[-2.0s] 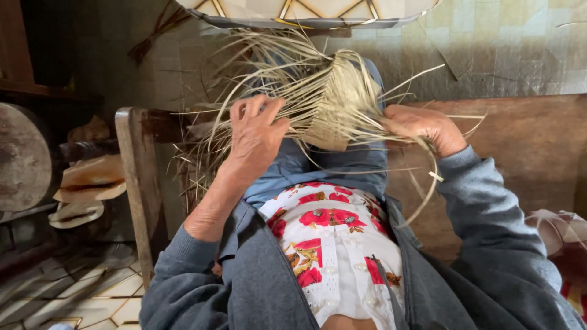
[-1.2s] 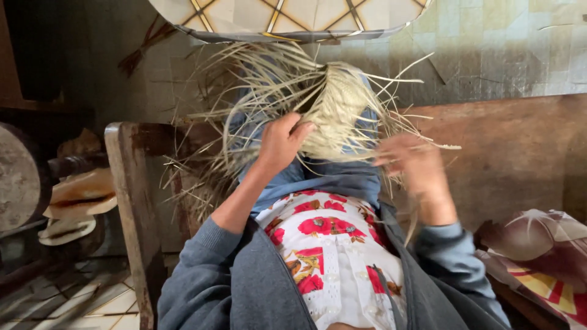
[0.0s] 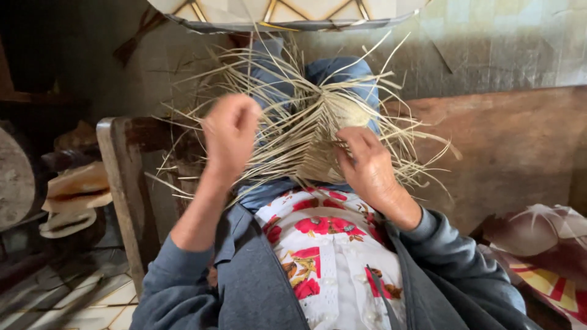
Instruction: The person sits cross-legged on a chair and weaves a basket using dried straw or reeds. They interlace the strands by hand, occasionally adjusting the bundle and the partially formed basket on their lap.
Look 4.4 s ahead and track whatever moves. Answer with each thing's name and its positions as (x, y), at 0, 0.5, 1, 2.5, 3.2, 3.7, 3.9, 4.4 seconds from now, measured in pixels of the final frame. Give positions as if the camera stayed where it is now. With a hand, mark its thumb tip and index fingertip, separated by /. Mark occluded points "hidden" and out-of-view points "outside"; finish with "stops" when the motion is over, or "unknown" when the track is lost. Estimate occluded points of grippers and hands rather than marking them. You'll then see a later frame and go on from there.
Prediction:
partially woven straw basket: (332, 133) (330, 127) (330, 123) (330, 122) (337, 124) (331, 125) (335, 122) (328, 113)
left hand: (258, 105)/(260, 112) (307, 139)/(305, 141) (307, 149)/(308, 132) (308, 132)/(284, 146) (324, 84)/(323, 79) (269, 43)/(261, 30) (289, 103)/(282, 88) (315, 162)/(315, 155)
right hand: (336, 147)/(337, 134) (327, 149)/(340, 145) (321, 156)/(332, 160) (377, 85)/(393, 61) (314, 176)/(324, 170) (317, 180)/(323, 174) (323, 174)/(331, 174) (301, 187)/(316, 169)

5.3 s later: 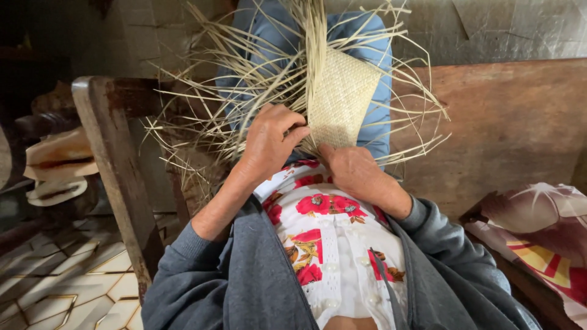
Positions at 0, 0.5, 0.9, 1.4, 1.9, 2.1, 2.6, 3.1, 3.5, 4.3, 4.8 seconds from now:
left hand: (311, 125)/(303, 124) (346, 201)/(341, 203) (332, 177)/(331, 181) (327, 156)/(329, 160) (314, 132)/(320, 137) (299, 129)/(301, 130) (304, 125)/(302, 129) (304, 129)/(300, 129) (300, 130)/(294, 137) (303, 132)/(300, 132) (305, 133)/(301, 132)
right hand: (328, 160)/(326, 159) (320, 164)/(323, 160) (324, 160)/(328, 159) (312, 153)/(328, 162) (316, 160)/(329, 167) stops

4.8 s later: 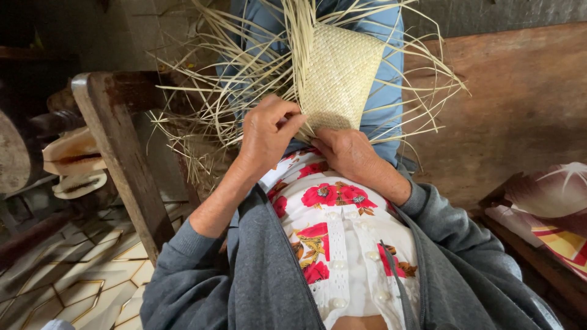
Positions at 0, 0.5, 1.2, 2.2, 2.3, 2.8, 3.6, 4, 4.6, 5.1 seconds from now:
left hand: (303, 114)/(298, 112) (295, 105)/(297, 116) (299, 111)/(302, 111) (303, 109)/(297, 120) (308, 107)/(293, 91) (307, 106)/(299, 104) (304, 98)/(301, 107) (297, 95)/(293, 114) (303, 105)/(301, 104) (301, 102)/(302, 104)
right hand: (315, 142)/(324, 146) (322, 124)/(321, 124) (303, 123)/(307, 116) (317, 134)/(320, 124) (316, 132)/(320, 128) (314, 127)/(316, 119) (306, 108)/(309, 104) (270, 194)/(268, 189) (319, 123)/(320, 119) (324, 113)/(322, 113)

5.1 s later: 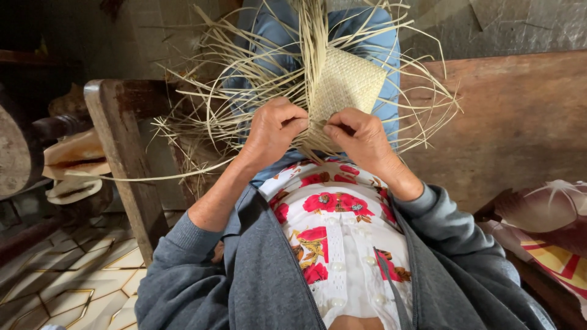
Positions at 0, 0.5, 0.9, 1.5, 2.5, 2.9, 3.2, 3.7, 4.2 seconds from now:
left hand: (307, 117)/(309, 119) (309, 125)/(311, 121) (305, 121)/(311, 120) (307, 123)/(308, 118) (308, 126)/(308, 122) (309, 123)/(309, 120) (310, 122)/(310, 119) (305, 121)/(308, 119) (302, 112)/(305, 107)
right hand: (328, 128)/(327, 128) (330, 126)/(328, 117) (327, 139)/(314, 137) (308, 151)/(304, 144) (329, 121)/(329, 116) (425, 88)/(424, 89) (371, 95)/(389, 67) (304, 123)/(302, 108) (309, 106)/(307, 106)

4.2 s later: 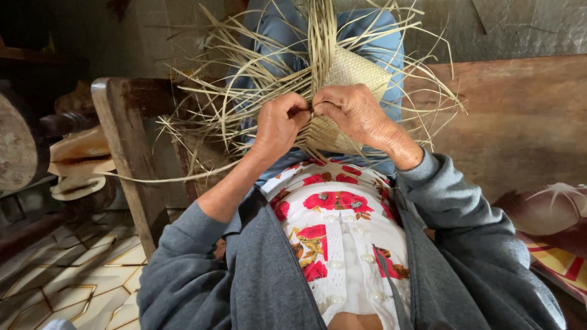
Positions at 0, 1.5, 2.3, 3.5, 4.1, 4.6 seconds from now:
left hand: (306, 112)/(309, 107) (315, 115)/(318, 111) (314, 119)/(314, 122) (312, 104)/(307, 111) (314, 116)/(312, 129) (317, 116)/(312, 109)
right hand: (314, 106)/(311, 106) (323, 134)/(324, 133) (319, 113)/(315, 101) (326, 151)/(327, 148) (323, 147)/(331, 150) (314, 148)/(323, 139)

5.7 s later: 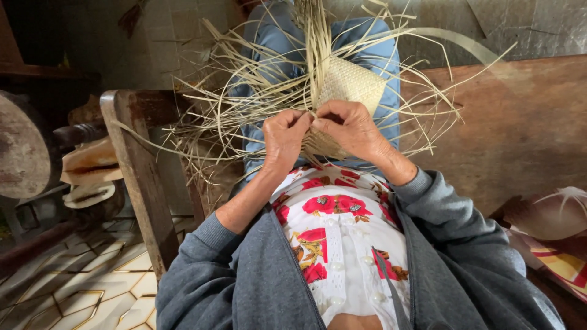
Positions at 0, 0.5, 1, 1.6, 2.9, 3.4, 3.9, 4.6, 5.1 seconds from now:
left hand: (309, 115)/(309, 119) (310, 110)/(287, 131) (308, 135)/(317, 125) (296, 115)/(301, 108) (300, 120)/(303, 124) (301, 121)/(303, 129) (302, 122)/(303, 128) stops
right hand: (313, 124)/(313, 118) (271, 262)/(230, 234) (318, 146)/(324, 145) (311, 134)/(312, 146) (317, 121)/(304, 109) (299, 120)/(303, 110) (322, 130)/(325, 138) (331, 108)/(316, 96) (315, 131)/(319, 125)

